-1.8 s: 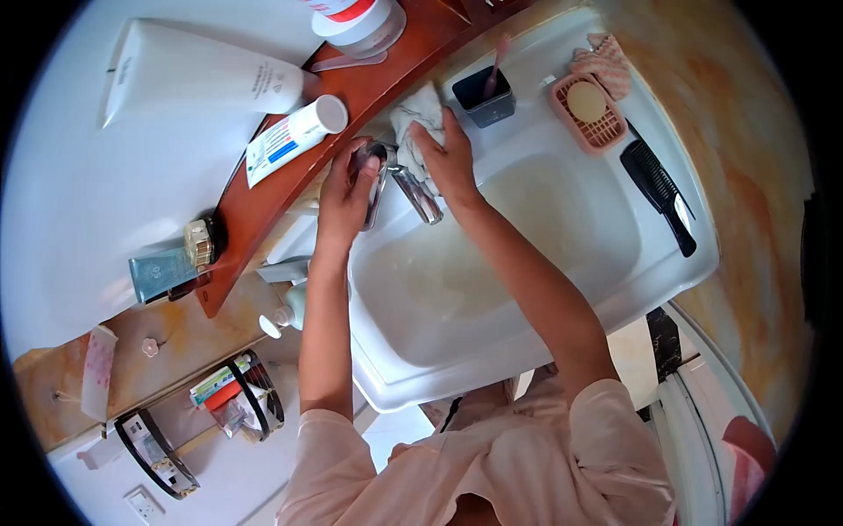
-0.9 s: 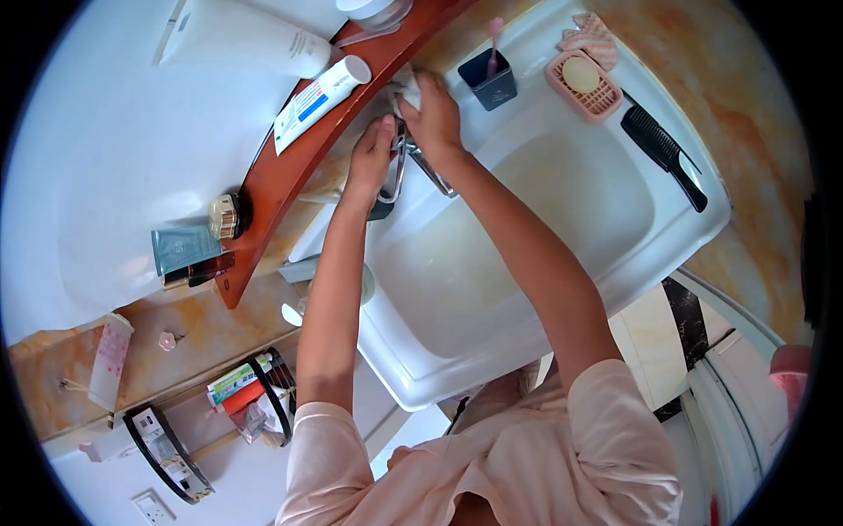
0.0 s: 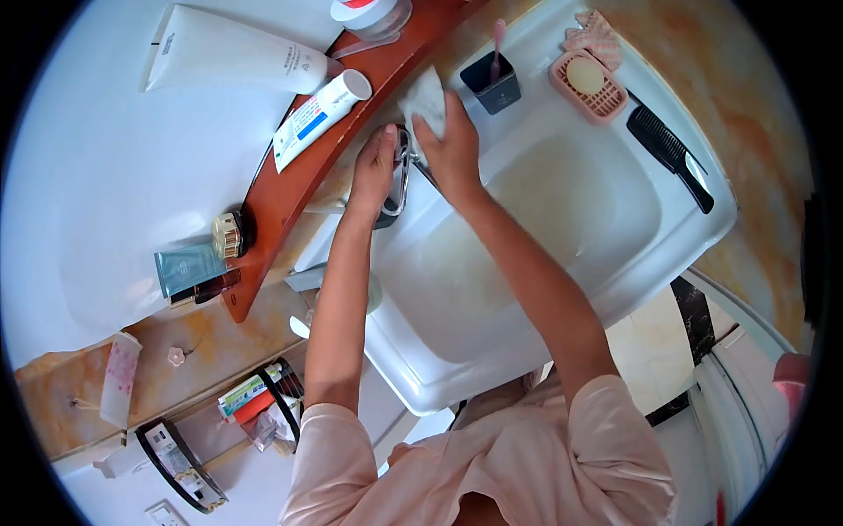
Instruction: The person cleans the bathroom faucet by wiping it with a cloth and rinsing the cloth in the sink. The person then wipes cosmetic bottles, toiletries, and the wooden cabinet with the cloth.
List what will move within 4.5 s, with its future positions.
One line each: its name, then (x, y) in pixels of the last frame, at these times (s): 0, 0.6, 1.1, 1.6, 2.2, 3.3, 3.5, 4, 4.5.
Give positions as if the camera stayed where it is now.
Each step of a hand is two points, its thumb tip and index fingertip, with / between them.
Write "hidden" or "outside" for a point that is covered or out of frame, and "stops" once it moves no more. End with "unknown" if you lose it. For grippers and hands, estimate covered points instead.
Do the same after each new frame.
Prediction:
white cloth: (424, 101) (424, 128) (475, 118) (524, 182) (509, 240) (441, 136) (450, 130) (435, 138) (431, 143)
left hand: (389, 128)/(399, 134) (387, 125)/(400, 128) (389, 127)/(405, 131) (505, 252)/(458, 195) (459, 219)/(468, 205) (381, 125)/(401, 130) (389, 135)/(404, 122) (388, 130)/(400, 132) (386, 124)/(399, 124)
right hand: (414, 121)/(432, 103) (416, 150)/(432, 128) (464, 124)/(479, 106) (563, 168)/(545, 144) (560, 226)/(531, 162) (444, 147)/(442, 120) (458, 143)/(452, 112) (433, 147)/(430, 119) (424, 152)/(424, 125)

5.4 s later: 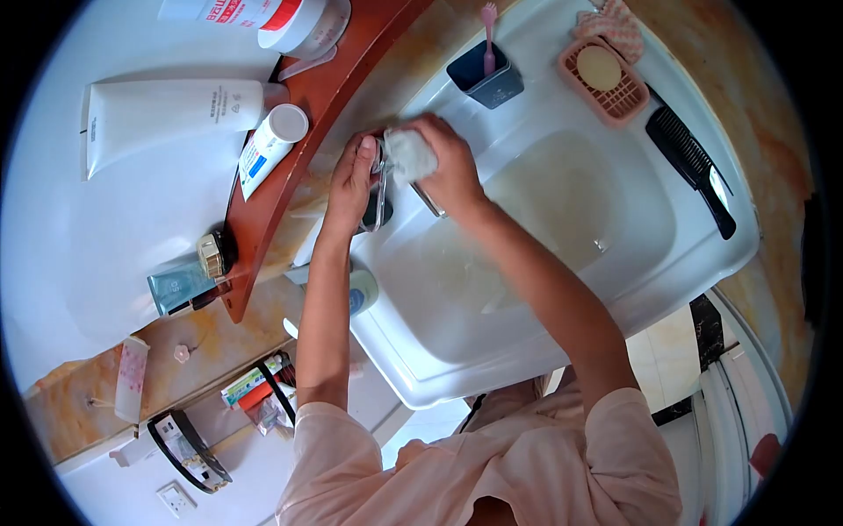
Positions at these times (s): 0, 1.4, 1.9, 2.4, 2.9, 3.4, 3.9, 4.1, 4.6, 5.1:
white cloth: (408, 154) (456, 156) (544, 198) (523, 258) (498, 302) (492, 246) (487, 246) (494, 240) (518, 269) (518, 295)
left hand: (367, 138)/(384, 133) (366, 137)/(387, 134) (350, 166)/(346, 143) (481, 279)/(471, 256) (451, 276)/(462, 258) (500, 279)/(463, 246) (467, 278)/(436, 250) (472, 262)/(463, 254) (495, 316)/(500, 308) (479, 311)/(477, 305)
right hand: (407, 155)/(403, 127) (456, 162)/(448, 134) (543, 204)/(547, 170) (535, 249)/(563, 239) (484, 296)/(501, 263) (521, 251)/(500, 211) (522, 223)/(511, 199) (507, 205)/(502, 193) (583, 272)/(575, 265) (550, 256)/(546, 254)

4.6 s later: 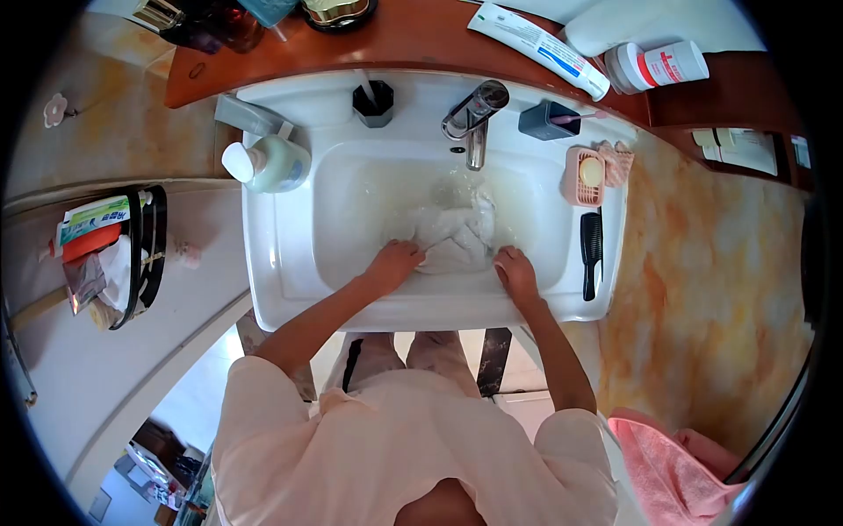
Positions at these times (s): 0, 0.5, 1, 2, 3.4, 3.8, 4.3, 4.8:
white cloth: (453, 238) (431, 257) (510, 260) (426, 211) (437, 223) (437, 237) (441, 234) (439, 225)
left hand: (411, 264)/(418, 260) (383, 254)/(385, 247) (415, 234)/(411, 224) (392, 218)/(388, 212) (422, 223)/(417, 226) (425, 209)/(444, 210) (429, 211)/(439, 213) (409, 224)/(405, 225)
right hand: (499, 267)/(499, 259) (477, 243)/(474, 240) (617, 273)/(620, 267) (455, 229)/(457, 191) (450, 222)/(454, 206) (433, 253)/(439, 239) (442, 212)/(447, 224) (460, 226)/(466, 211)

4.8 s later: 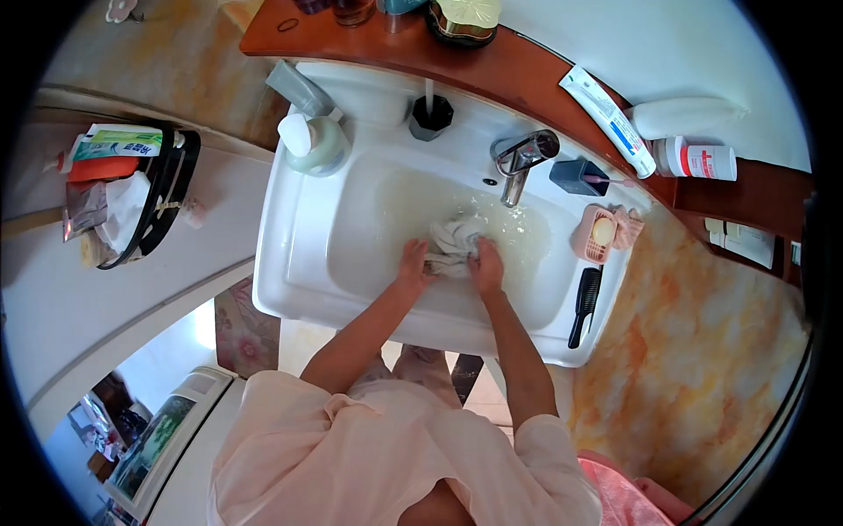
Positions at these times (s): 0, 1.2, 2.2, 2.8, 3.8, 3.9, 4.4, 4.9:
white cloth: (452, 247) (482, 265) (466, 232) (458, 241) (466, 234) (465, 241) (470, 259) (474, 236)
left hand: (425, 240)/(418, 240) (465, 260)/(450, 249) (451, 203)/(448, 189) (450, 222)/(440, 216) (452, 229)/(435, 215) (458, 225)/(446, 215) (463, 220)/(464, 220) (472, 286)/(468, 268)
right hand: (471, 253)/(481, 241) (509, 256)/(511, 247) (470, 259)/(481, 231) (460, 261)/(467, 233) (478, 247)/(487, 229) (466, 253)/(473, 231) (480, 241)/(478, 245) (481, 243)/(488, 234)

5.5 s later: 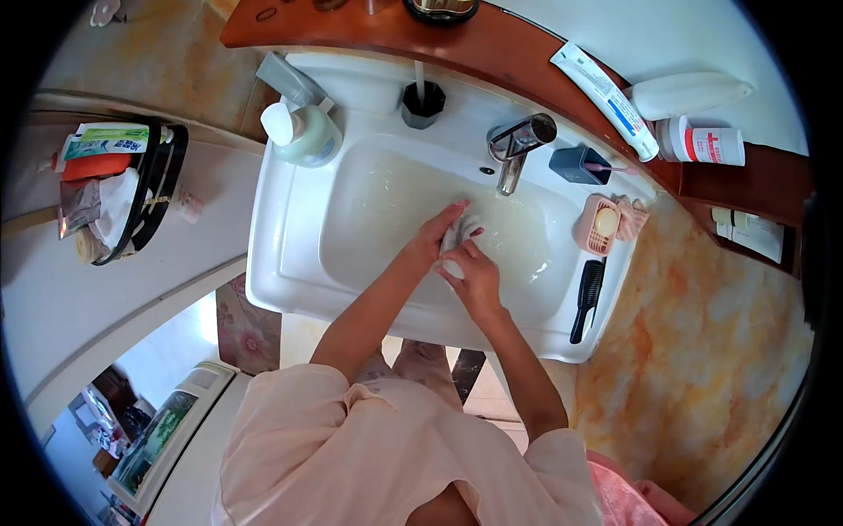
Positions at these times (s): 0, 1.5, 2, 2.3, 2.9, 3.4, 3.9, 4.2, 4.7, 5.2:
white cloth: (458, 241) (490, 274) (476, 264) (490, 267) (525, 320) (512, 284) (504, 275) (482, 277) (492, 302) (470, 271)
left hand: (460, 204)/(471, 207) (476, 260)/(523, 272) (488, 277)/(482, 265) (492, 271)/(492, 269) (527, 332)/(545, 333) (524, 297)/(522, 292) (517, 288)/(510, 283) (482, 303)/(472, 272) (315, 222)/(310, 198) (274, 81)/(261, 53)
right hand: (443, 266)/(450, 256) (533, 249)/(505, 223) (474, 227)/(474, 223) (504, 227)/(489, 217) (578, 253)/(554, 241) (514, 222)/(502, 226) (516, 223)/(505, 228) (507, 249)/(514, 237) (489, 294)/(499, 281) (460, 274)/(478, 247)

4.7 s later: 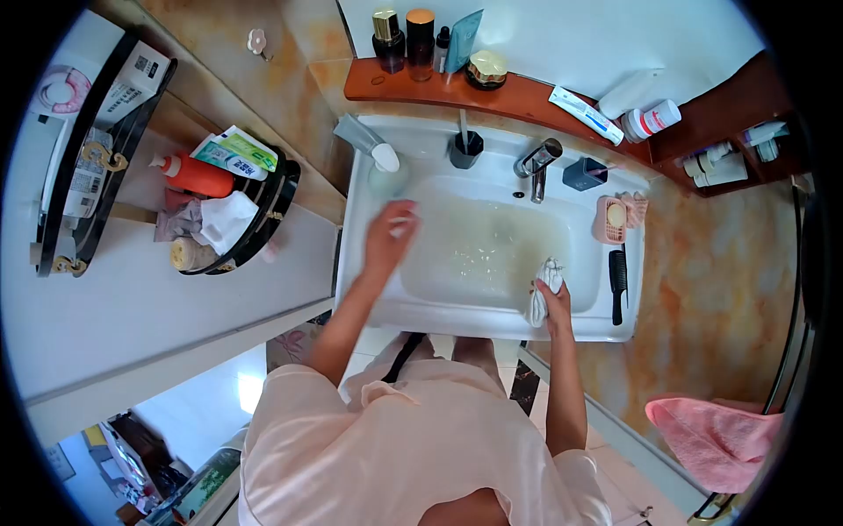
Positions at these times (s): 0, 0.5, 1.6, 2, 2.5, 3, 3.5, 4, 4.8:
white cloth: (544, 289) (521, 272) (501, 245) (541, 256) (546, 266) (522, 251) (509, 252) (570, 247) (553, 252)
grey toiletry tube: (357, 134) (363, 132) (385, 127) (378, 141) stops
left hand: (418, 225)/(413, 208) (355, 135)/(345, 112) (390, 139)/(393, 123) (375, 148)/(376, 136) (356, 149)/(353, 142) (468, 250)/(464, 238) (504, 236)/(507, 229) (601, 250)/(599, 229) (589, 261)/(576, 254)
right hand: (541, 281)/(546, 273) (515, 275)/(524, 253) (495, 247)/(499, 232) (539, 249)/(543, 240) (549, 249)/(551, 246) (509, 253)/(525, 237) (529, 256)/(535, 246) (578, 240)/(555, 232) (536, 236)/(524, 254)

